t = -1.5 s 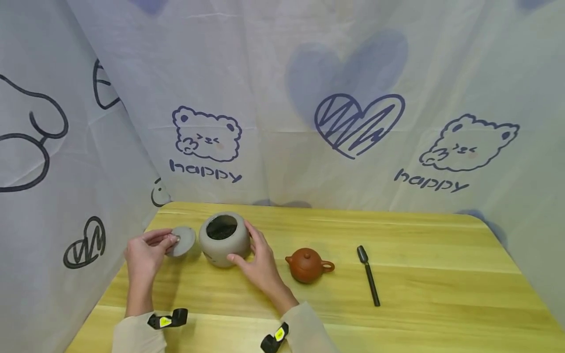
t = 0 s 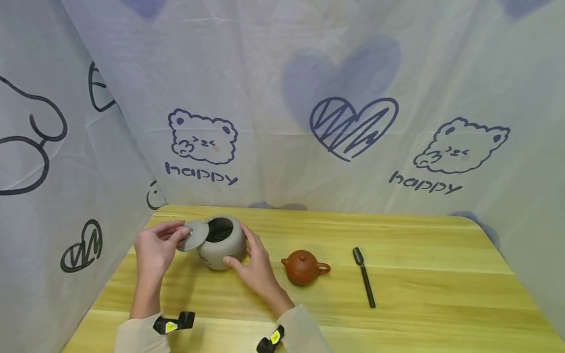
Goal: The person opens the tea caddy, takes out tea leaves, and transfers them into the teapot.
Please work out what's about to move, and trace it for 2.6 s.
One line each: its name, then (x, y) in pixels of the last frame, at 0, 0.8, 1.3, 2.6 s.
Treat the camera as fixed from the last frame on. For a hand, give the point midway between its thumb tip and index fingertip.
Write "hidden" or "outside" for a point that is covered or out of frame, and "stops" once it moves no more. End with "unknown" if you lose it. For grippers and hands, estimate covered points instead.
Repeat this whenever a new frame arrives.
gray ceramic tea caddy lid: (192, 235) (210, 230) (219, 230) (219, 229)
left hand: (190, 223) (208, 217) (216, 217) (209, 217)

